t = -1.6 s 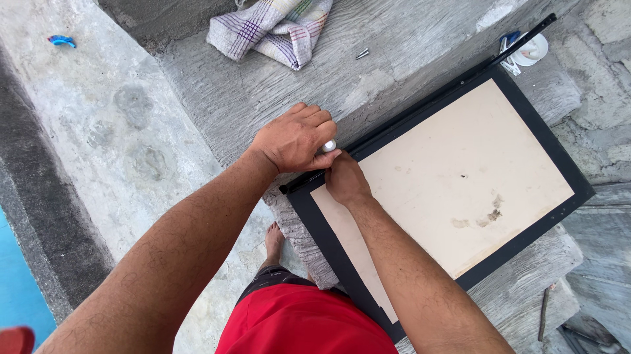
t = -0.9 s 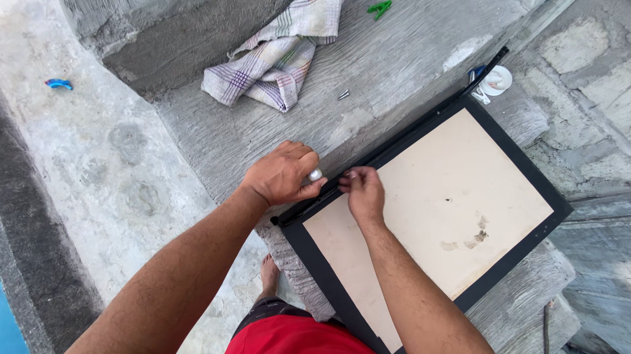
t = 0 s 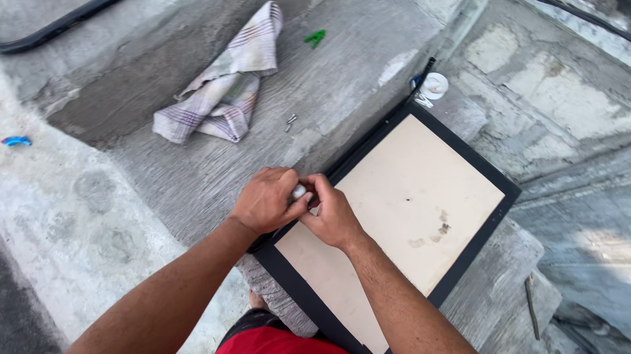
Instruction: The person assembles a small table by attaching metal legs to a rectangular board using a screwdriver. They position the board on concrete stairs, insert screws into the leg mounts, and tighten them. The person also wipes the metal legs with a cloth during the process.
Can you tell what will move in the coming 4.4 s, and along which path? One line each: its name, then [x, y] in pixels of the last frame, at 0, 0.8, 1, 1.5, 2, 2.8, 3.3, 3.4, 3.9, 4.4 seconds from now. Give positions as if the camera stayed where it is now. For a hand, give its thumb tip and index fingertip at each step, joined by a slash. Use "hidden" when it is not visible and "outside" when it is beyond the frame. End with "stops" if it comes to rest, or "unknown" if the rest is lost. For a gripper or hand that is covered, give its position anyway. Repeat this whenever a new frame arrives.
yellow screwdriver: [299, 193] [416, 112] [408, 104] [400, 101] [392, 103] [402, 97] [403, 101] [406, 99] [399, 105] [397, 110]
left hand: [308, 197]/[291, 189] [367, 177]/[373, 148] stops
right hand: [300, 207]/[300, 182] [412, 109]/[424, 106] [405, 102]/[417, 98] [393, 99]/[406, 95] [386, 105]/[391, 101] [400, 95]/[403, 91] [402, 96]/[411, 94] [403, 95]/[415, 92] [400, 98]/[416, 102] [400, 102]/[413, 104]

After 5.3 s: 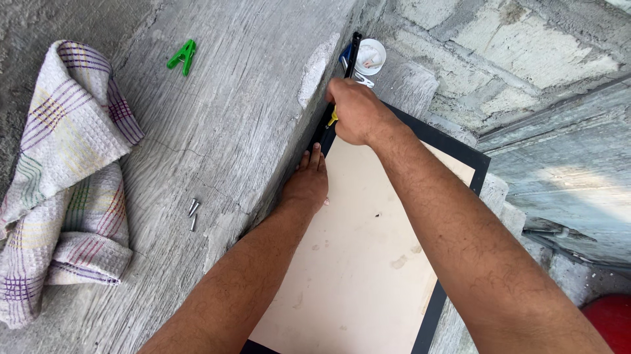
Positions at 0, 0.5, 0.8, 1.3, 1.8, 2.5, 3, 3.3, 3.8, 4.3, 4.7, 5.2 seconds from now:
yellow screwdriver: [334, 115] [336, 108] [338, 113] [334, 110] [349, 86] [345, 102] [343, 112] [355, 195] [292, 246] [353, 309] [328, 317] [132, 216]
black U-shaped metal table leg: [311, 151] [311, 151] [311, 151] [311, 151] [311, 151] [311, 151] [311, 151] [311, 151] [284, 206] [298, 202] [345, 211] [77, 146]
small silver screw: [326, 127] [327, 127] [326, 127] [327, 125] [327, 124] [321, 143] [316, 158] [313, 167] [215, 197] stops
left hand: [326, 200]/[321, 153] [326, 200]/[320, 153] [325, 201]/[320, 153] [325, 201]/[319, 153] [325, 200]/[320, 153] [324, 198]/[319, 151] [324, 195]/[320, 154] [329, 202]/[320, 161] [295, 278]/[279, 240] [279, 268]/[262, 253] [306, 320]/[292, 303] outside
right hand: [347, 112]/[337, 94] [330, 108]/[343, 83] [346, 113]/[341, 110] [339, 116]/[329, 104] [347, 90]/[357, 81] [321, 121]/[333, 122] [330, 113]/[334, 107] [314, 167]/[316, 163] [242, 223]/[246, 215] [342, 297]/[341, 290] [319, 284]/[314, 277] [91, 198]/[102, 190]

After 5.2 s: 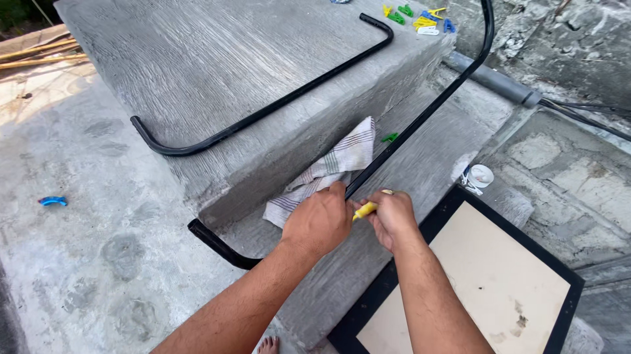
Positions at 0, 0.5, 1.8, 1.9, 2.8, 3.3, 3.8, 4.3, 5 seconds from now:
yellow screwdriver: [366, 209] [335, 233] [351, 228] [351, 228] hidden hidden hidden hidden hidden
black U-shaped metal table leg: [373, 168] [344, 162] outside outside outside outside outside outside outside
white and purple plaid cloth: [328, 172] [337, 160] outside outside outside outside hidden hidden outside
left hand: [348, 201]/[336, 197] [306, 183]/[301, 177] outside outside outside outside outside unknown
right hand: [370, 190]/[369, 190] [320, 165]/[333, 178] outside outside outside outside unknown

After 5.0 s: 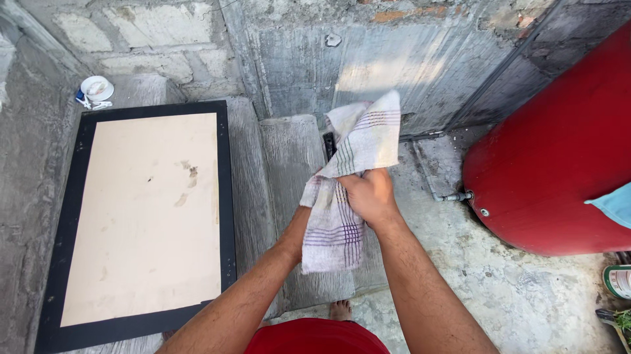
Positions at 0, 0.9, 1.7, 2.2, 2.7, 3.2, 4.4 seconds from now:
black U-shaped metal table leg: [330, 182] [319, 178] [322, 164] [281, 159] [210, 136] [206, 146] [169, 150]
white and purple plaid cloth: [347, 172] [350, 175] [354, 177] [362, 186] [348, 186] [318, 179] [354, 175]
left hand: [340, 209]/[337, 182] [319, 152]/[330, 152] [262, 99]/[288, 105] [175, 91]/[200, 98] [171, 115]/[195, 130] [147, 121]/[189, 132] [56, 126]/[87, 118]
right hand: [340, 174]/[341, 162] [324, 198]/[328, 176] [330, 202]/[341, 165] [341, 214]/[352, 177] [321, 205]/[328, 173] [282, 210]/[285, 190] [329, 191]/[333, 158]

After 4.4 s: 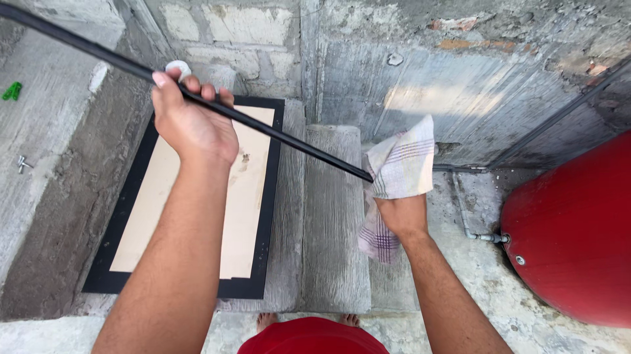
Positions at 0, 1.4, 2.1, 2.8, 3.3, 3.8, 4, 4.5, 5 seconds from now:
black U-shaped metal table leg: [242, 118] [356, 182] [369, 197] [383, 209] [382, 193] [378, 198] [367, 193] [336, 180] [310, 161]
white and purple plaid cloth: [399, 177] [405, 158] [415, 172] [423, 191] [432, 180] [438, 179] [407, 177] [465, 163] [368, 184]
left hand: [160, 78]/[184, 76] [341, 155]/[354, 155] [379, 220]/[379, 194] [394, 226]/[397, 211] [386, 204]/[391, 192] [385, 208]/[388, 202] [394, 218]/[396, 183] [337, 133]/[337, 138] [201, 75]/[236, 91]
right hand: [371, 187]/[382, 157] [365, 169]/[381, 154] [421, 141]/[418, 137] [433, 144]/[421, 145] [459, 137]/[439, 137] [463, 137]/[445, 136] [428, 143]/[419, 139] [480, 135]/[480, 121] [355, 214]/[358, 181]

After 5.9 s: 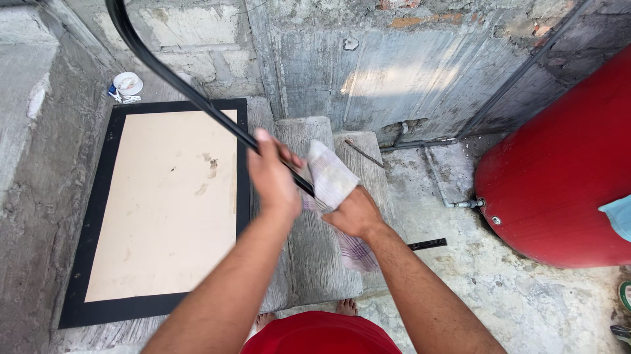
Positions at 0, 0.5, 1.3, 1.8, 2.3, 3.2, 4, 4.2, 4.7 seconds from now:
black U-shaped metal table leg: [291, 175] [249, 166] [306, 130] [297, 127] [270, 132] [141, 174] outside outside outside
white and purple plaid cloth: [333, 192] [326, 251] [320, 252] [330, 187] [349, 178] [246, 232] outside outside outside
left hand: [255, 129]/[272, 142] [233, 118]/[239, 129] [314, 133]/[310, 139] [305, 127]/[310, 123] [271, 113]/[264, 116] [152, 198]/[133, 183] outside outside outside
right hand: [326, 220]/[326, 190] [320, 265]/[306, 223] [339, 276]/[341, 261] [313, 219]/[318, 197] [319, 213]/[327, 199] [228, 243]/[234, 219] outside outside outside

